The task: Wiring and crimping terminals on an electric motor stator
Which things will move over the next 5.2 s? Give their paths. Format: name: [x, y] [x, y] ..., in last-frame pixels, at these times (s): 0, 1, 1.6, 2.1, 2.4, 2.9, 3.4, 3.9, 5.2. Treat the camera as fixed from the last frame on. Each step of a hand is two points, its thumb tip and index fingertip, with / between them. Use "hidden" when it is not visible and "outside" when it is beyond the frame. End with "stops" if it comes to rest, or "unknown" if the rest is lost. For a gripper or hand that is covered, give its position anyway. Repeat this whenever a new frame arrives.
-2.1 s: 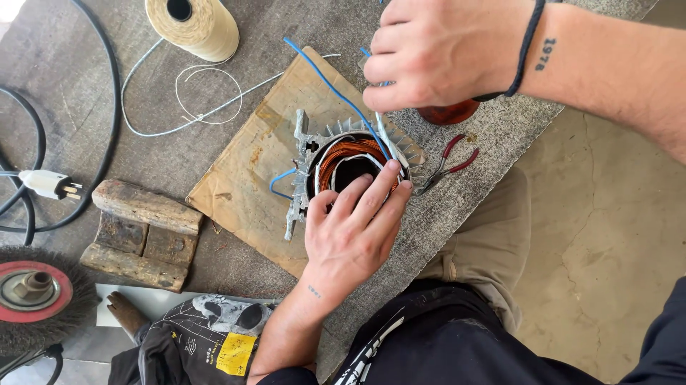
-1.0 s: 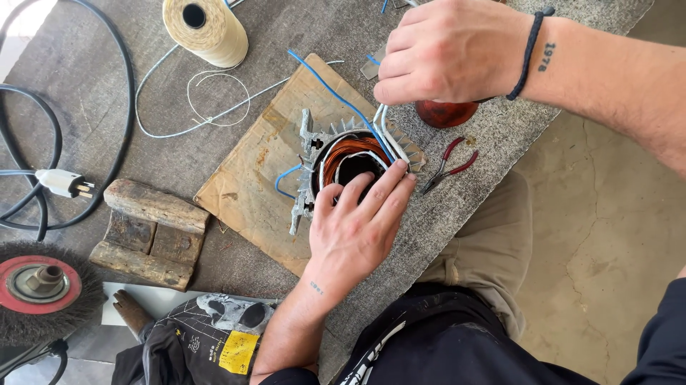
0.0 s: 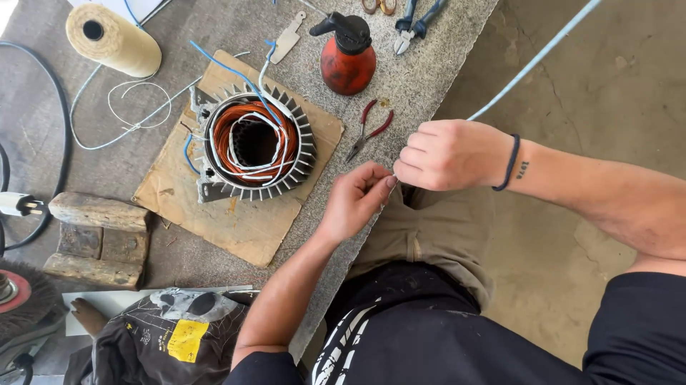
blue-handled cutting pliers: [413, 25] [469, 74] [405, 172] [401, 168] [396, 163] [401, 129] [390, 99] stops
long white insulation sleeving: [493, 103] [402, 107] [402, 108] [397, 109] [385, 100] [397, 29] stops
short white sleeving piece: hidden hidden hidden hidden hidden [364, 159] [391, 175] [422, 207] [387, 116]
left hand: [394, 182]/[396, 182] [371, 161]/[373, 169] [370, 154]/[379, 159] [371, 157]/[378, 161] [366, 155]/[373, 160] [366, 154]/[374, 155] [392, 177]/[394, 174] [428, 224]/[417, 210] [304, 177]/[299, 162]
right hand: [396, 161]/[423, 167] [463, 109]/[447, 82] [429, 198]/[405, 165] [425, 192]/[402, 162] [413, 190]/[402, 168] [416, 162]/[409, 140] [399, 140]/[392, 126] [424, 207]/[422, 196] [390, 102]/[380, 94]

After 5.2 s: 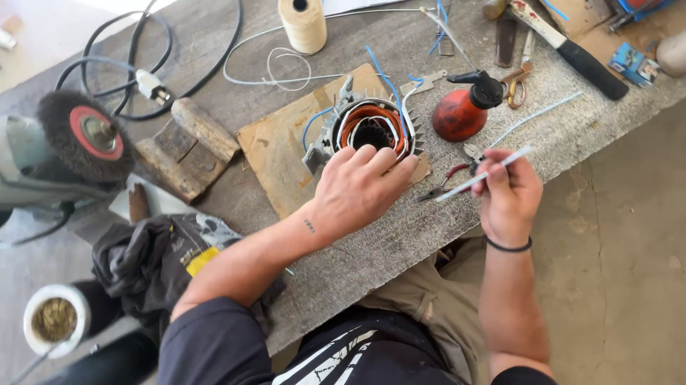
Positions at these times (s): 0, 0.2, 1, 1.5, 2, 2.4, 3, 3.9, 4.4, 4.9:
long white insulation sleeving: [534, 115] [534, 115] [534, 115] [534, 115] [534, 115] [534, 115] [534, 115] [534, 115] [534, 115] [562, 171]
short white sleeving piece: [483, 174] [454, 132] [411, 95] [407, 99] [399, 106] [401, 102] [402, 104] [435, 200] [448, 226] [431, 211]
left hand: [412, 179]/[413, 165] [401, 175]/[413, 148] [401, 184]/[403, 147] [402, 185]/[404, 142] [399, 183]/[403, 141] [398, 179]/[403, 142] [399, 180]/[405, 142] [410, 245]/[423, 221] [453, 229]/[454, 244] [440, 204]/[455, 204]
right hand: [495, 164]/[486, 155] [456, 119]/[452, 110] [401, 91]/[409, 82] [397, 92]/[414, 87] [399, 95]/[397, 69] [402, 86]/[400, 75] [413, 81]/[410, 76] [472, 203]/[461, 192] [519, 143]/[515, 126] [534, 162]/[528, 172]

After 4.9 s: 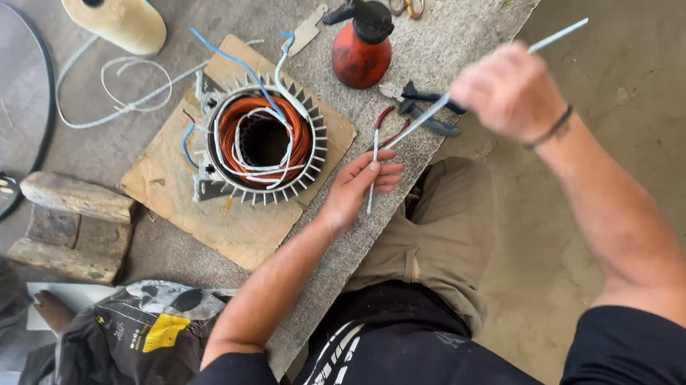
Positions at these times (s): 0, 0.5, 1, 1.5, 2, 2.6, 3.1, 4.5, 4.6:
blue-handled cutting pliers: [418, 104] [418, 104] [418, 104] [418, 104] [413, 98] [454, 160] [435, 177] [429, 177] [429, 177]
long white insulation sleeving: [488, 79] [445, 138] [436, 133] [430, 132] [415, 121] [424, 125] [430, 133] stops
short white sleeving piece: [373, 171] [385, 166] [387, 180] [385, 184] [378, 180] [381, 183] stops
left hand: [378, 161]/[395, 153] [386, 173]/[399, 174] [392, 182]/[408, 182] [392, 183]/[408, 185] [386, 176]/[400, 183] [386, 178]/[403, 187] [388, 180]/[406, 189] [386, 176]/[403, 168] [387, 178]/[406, 173]
right hand: [457, 75]/[455, 88] [406, 149]/[408, 160] [404, 149]/[406, 157] [397, 152]/[407, 142] [410, 127]/[435, 83] [450, 192]/[441, 172] [451, 197]/[431, 166] [431, 202]/[423, 168] [430, 203]/[422, 169]

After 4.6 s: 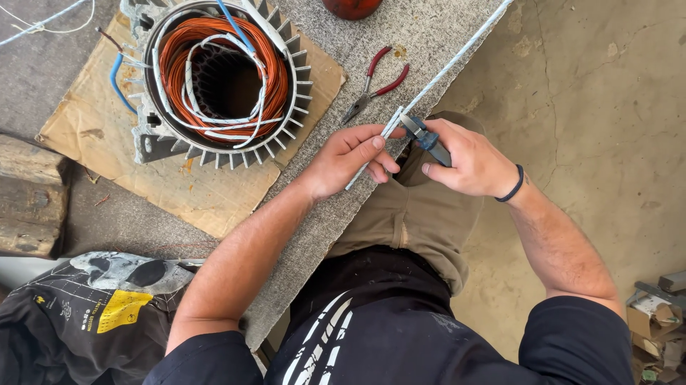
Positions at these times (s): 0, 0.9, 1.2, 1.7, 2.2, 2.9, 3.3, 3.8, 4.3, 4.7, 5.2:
blue-handled cutting pliers: [427, 139] [428, 139] [429, 140] [427, 143] [428, 138] [420, 124] [430, 118] [466, 27] [451, 6] stops
long white insulation sleeving: [431, 84] [429, 88] [429, 90] [433, 95] [425, 89] [398, 82] [396, 37] [409, 35] stops
short white sleeving piece: [376, 145] [375, 146] [375, 147] [377, 146] [375, 144] [370, 135] [366, 135] [384, 124] [381, 129] [373, 161] [269, 192]
short white sleeving piece: hidden hidden hidden hidden hidden hidden [369, 130] [386, 121] [381, 138] [362, 151] [362, 151]
left hand: [380, 139]/[401, 134] [377, 140]/[399, 130] [378, 141]/[399, 131] [380, 141]/[400, 135] [378, 138]/[399, 130] [373, 128]/[392, 116] [371, 129]/[392, 119] [381, 138]/[390, 136] [371, 134]/[378, 120] [360, 164]/[366, 154] [259, 180]/[247, 166]
right hand: [424, 169]/[417, 129] [424, 169]/[414, 131] [426, 171]/[414, 132] [427, 172]/[415, 135] [425, 168]/[416, 137] [405, 146]/[414, 143] [420, 149]/[416, 148] [452, 61]/[469, 43] [417, 107]/[419, 91] [374, 128]/[377, 114] [344, 126]/[344, 125]

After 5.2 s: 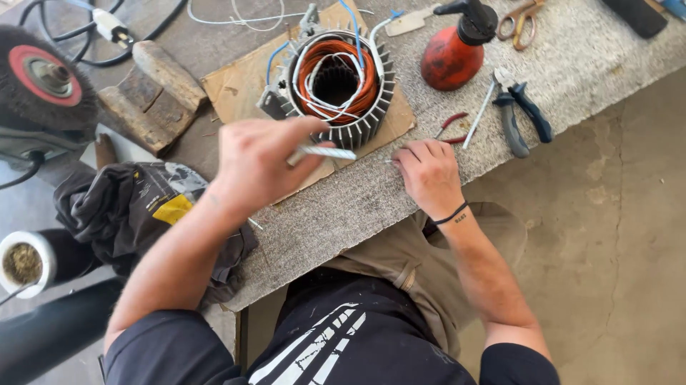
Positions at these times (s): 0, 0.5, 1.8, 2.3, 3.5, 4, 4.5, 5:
electric motor stator with copper windings: [336, 86] [336, 88] [314, 130] stops
short white sleeving piece: [326, 152] [355, 157] [219, 170] [396, 181] [425, 184] [434, 188] [448, 182] [457, 191]
blue lead wire: [357, 30] [357, 30] [357, 30] [386, 72] [385, 162] [380, 160] [371, 164] [373, 164]
left hand: [324, 141]/[322, 126] [331, 147]/[341, 137] [240, 160]/[242, 149] [385, 187]/[392, 181] [440, 175]/[444, 151] [431, 183]/[438, 153] [411, 178]/[441, 156] [414, 174]/[443, 158]
right hand: [396, 159]/[397, 158] [419, 100]/[418, 87] [323, 250]/[325, 208] [415, 42]/[403, 40] [445, 180]/[445, 169] [432, 189]/[431, 182] [449, 178]/[443, 175] [463, 188]/[440, 195]

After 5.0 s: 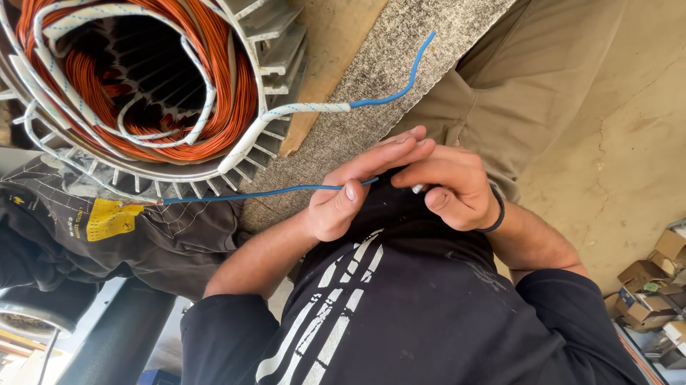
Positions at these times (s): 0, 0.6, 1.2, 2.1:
short white sleeving piece: [419, 189] [410, 183] [402, 184] [399, 189]
left hand: [352, 187]/[414, 140] [349, 190]/[418, 145] [351, 200]/[424, 153] [353, 206]/[420, 169]
right hand: [428, 193]/[394, 180] [412, 189]/[407, 170] [413, 191]/[406, 175] [408, 187]/[408, 187]

